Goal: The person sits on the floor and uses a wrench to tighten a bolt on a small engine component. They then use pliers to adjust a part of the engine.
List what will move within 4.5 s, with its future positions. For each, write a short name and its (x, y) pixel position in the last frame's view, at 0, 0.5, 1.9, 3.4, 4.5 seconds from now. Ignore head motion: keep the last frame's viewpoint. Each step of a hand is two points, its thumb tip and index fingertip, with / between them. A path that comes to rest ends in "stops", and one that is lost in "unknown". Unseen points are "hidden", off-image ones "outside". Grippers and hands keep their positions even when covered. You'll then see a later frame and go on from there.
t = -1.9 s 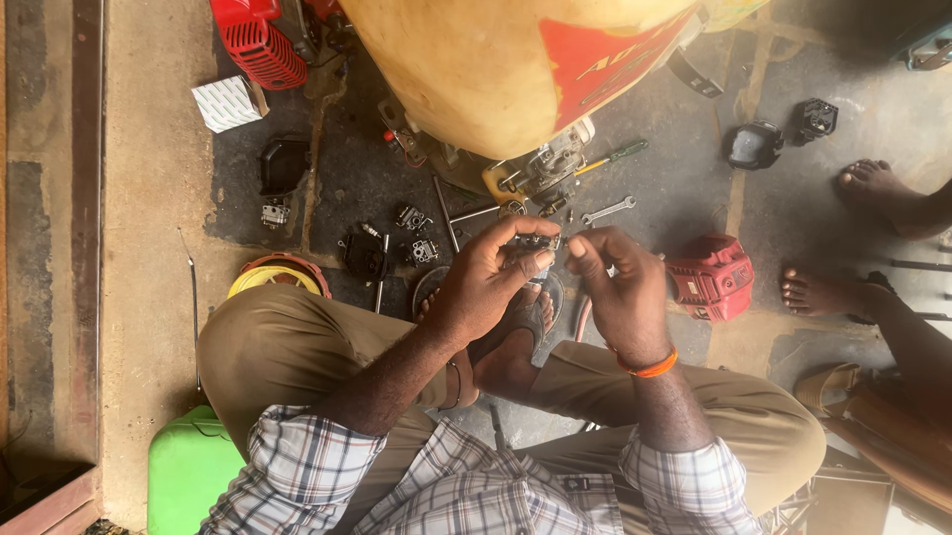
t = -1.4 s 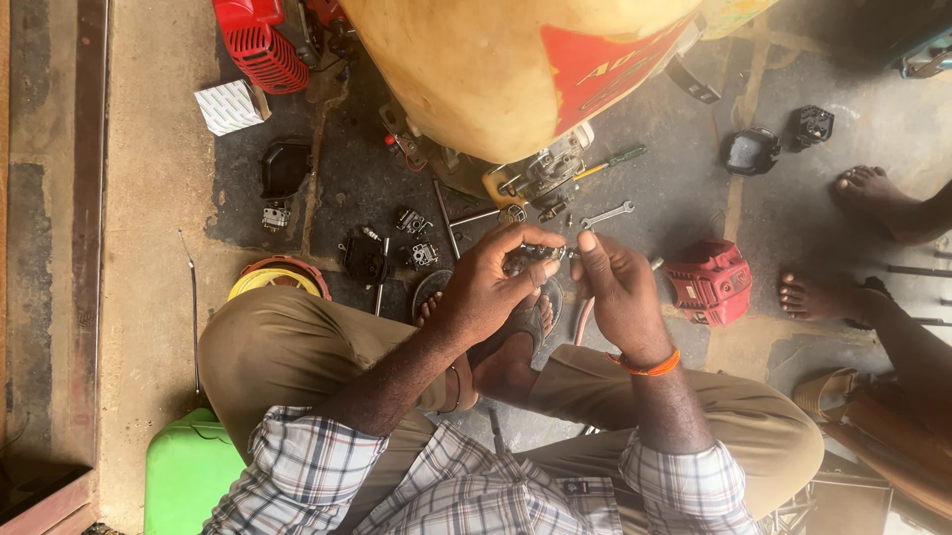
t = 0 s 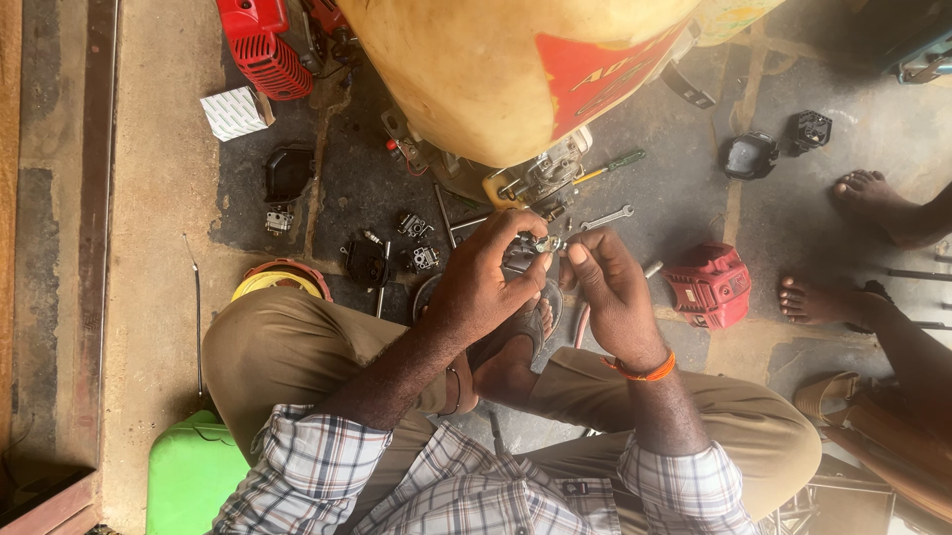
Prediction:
left hand: (545, 260)/(540, 228) (550, 268)/(550, 221) (550, 265)/(567, 240) (556, 281)/(556, 211) (558, 282)/(547, 203)
right hand: (577, 253)/(568, 259) (581, 241)/(565, 277) (581, 255)/(567, 270) (556, 263)/(549, 266) (561, 262)/(547, 268)

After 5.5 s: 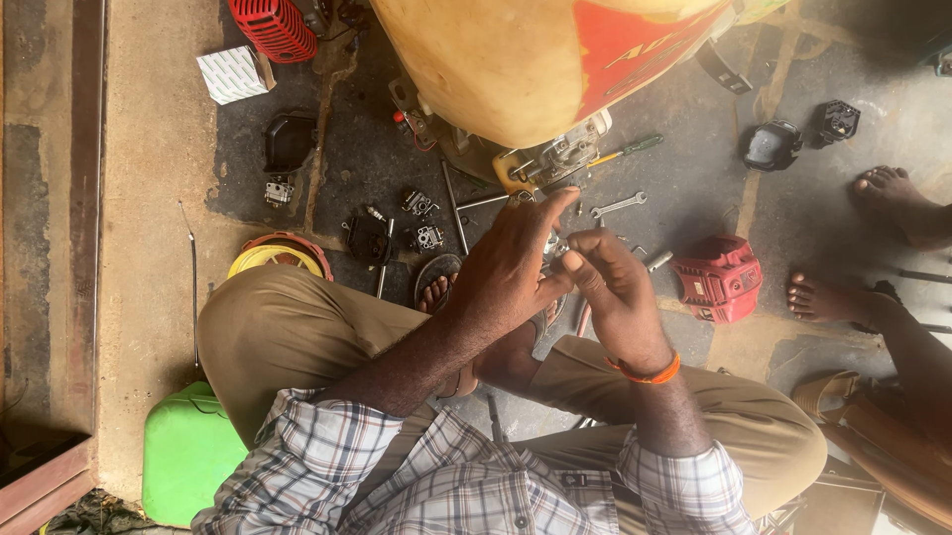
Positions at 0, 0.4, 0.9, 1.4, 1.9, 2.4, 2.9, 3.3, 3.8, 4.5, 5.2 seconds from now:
small metal carburetor: (550, 251) (545, 239) (543, 236) (547, 245) (516, 212) (517, 203) (529, 204) (530, 207) (486, 200) (492, 178) (494, 175)
pink-handled pliers: (583, 315) (583, 315) (583, 315) (585, 324) hidden hidden (490, 380) (526, 317) (580, 287) (587, 298) (587, 298)
left hand: (579, 275)/(569, 190) (573, 263)/(555, 186) (548, 228)/(557, 205) (552, 235)/(563, 213) (532, 226)/(533, 196) (533, 212)/(527, 178) (536, 231)/(533, 184) (529, 228)/(531, 188) (503, 191)/(482, 184) (485, 159)/(493, 159) (491, 164)/(498, 164)
right hand: (575, 259)/(564, 258) (590, 246)/(567, 247) (586, 307)/(640, 281) (592, 280)/(600, 295) (613, 295)/(595, 244) (561, 297)/(536, 254) (556, 278)/(540, 286) (567, 265)/(538, 285) (570, 300)/(579, 270) (536, 234)/(538, 223) (535, 236)/(542, 225)

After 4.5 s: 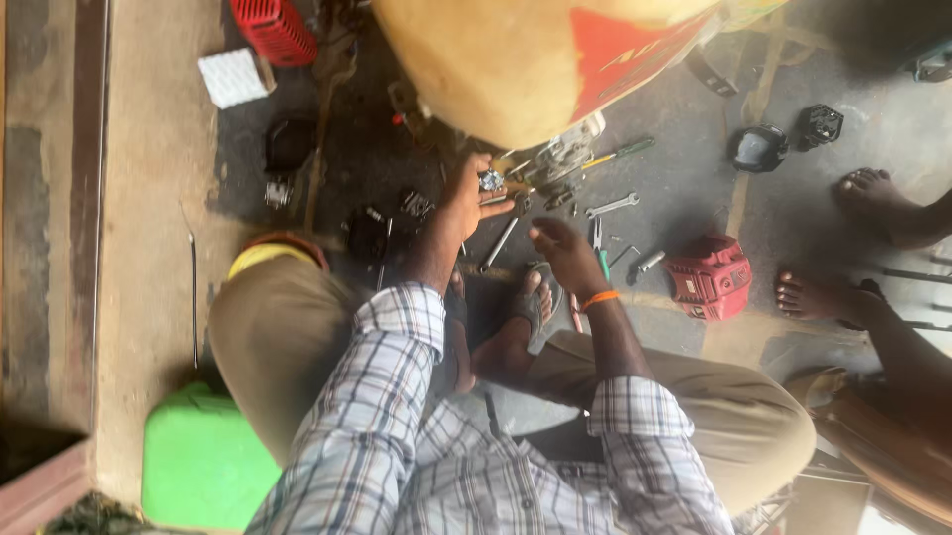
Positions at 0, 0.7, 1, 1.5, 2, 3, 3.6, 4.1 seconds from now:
small metal carburetor: (489, 181) (492, 179) (499, 173) (501, 164) (507, 173) stops
left hand: (483, 163)/(491, 163) (489, 168)/(496, 168) (500, 170)/(497, 167) (509, 166)/(500, 157) stops
right hand: (534, 236)/(536, 224) (532, 238)/(539, 227) (533, 239)/(539, 228) (522, 199)/(532, 175) (520, 195)/(526, 188) stops

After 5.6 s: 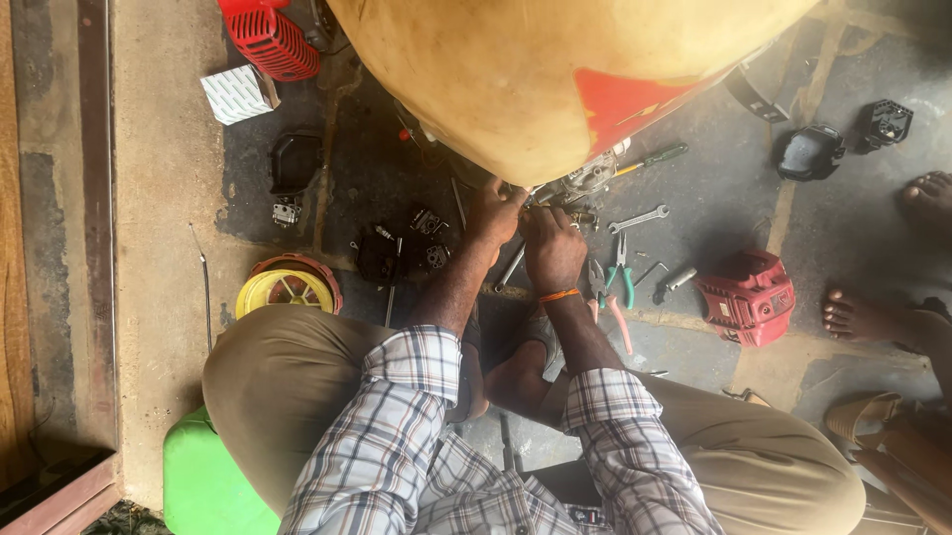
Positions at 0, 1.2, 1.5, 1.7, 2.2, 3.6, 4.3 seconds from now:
left hand: (530, 186)/(520, 175) (521, 175)/(519, 184) (521, 179)/(514, 182) (524, 178)/(520, 180) (529, 172)/(521, 175) (518, 173)/(525, 165) (510, 174)/(512, 176)
right hand: (524, 217)/(532, 216) (623, 289)/(642, 251) (661, 332)/(673, 291) (672, 315)/(688, 266) (653, 315)/(666, 267) (640, 322)/(653, 276) (641, 328)/(654, 279)

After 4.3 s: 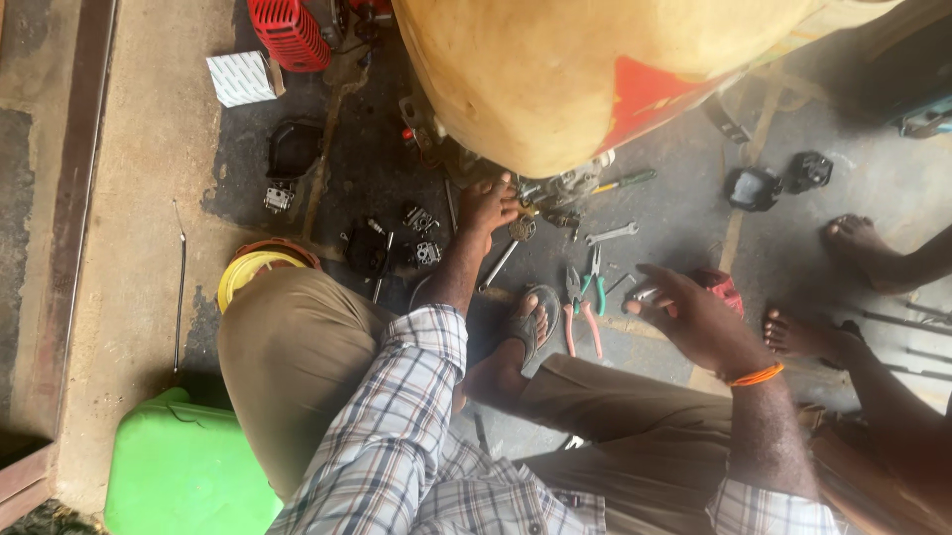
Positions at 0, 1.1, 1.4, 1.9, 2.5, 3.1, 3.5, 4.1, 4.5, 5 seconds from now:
left hand: (505, 178)/(504, 182) (522, 167)/(502, 165) (519, 168)/(499, 162) (505, 174)/(508, 175) (511, 181)/(510, 172) (508, 174)/(503, 175) (521, 180)/(515, 178) (529, 183)/(514, 173) (502, 184)/(506, 184) (512, 177)/(512, 185)

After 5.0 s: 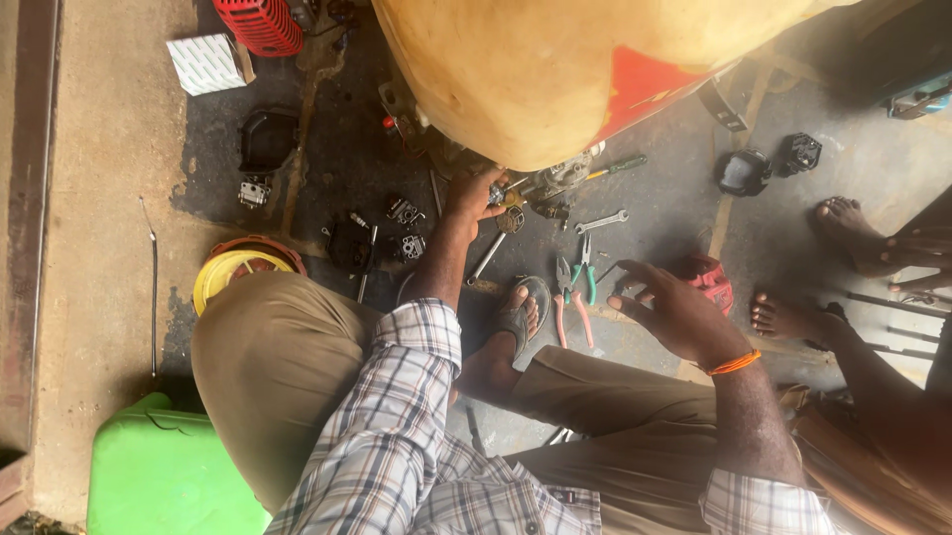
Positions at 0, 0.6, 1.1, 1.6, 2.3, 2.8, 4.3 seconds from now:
small metal carburetor: (494, 193) (489, 198) (484, 186) (489, 185) (492, 182) (500, 178) (501, 173)
left hand: (501, 164)/(502, 172) (482, 166)/(491, 170) (476, 179)/(477, 174) (488, 181)/(488, 178) (496, 180)/(490, 174) (509, 171)/(498, 170) (520, 166)/(497, 149)

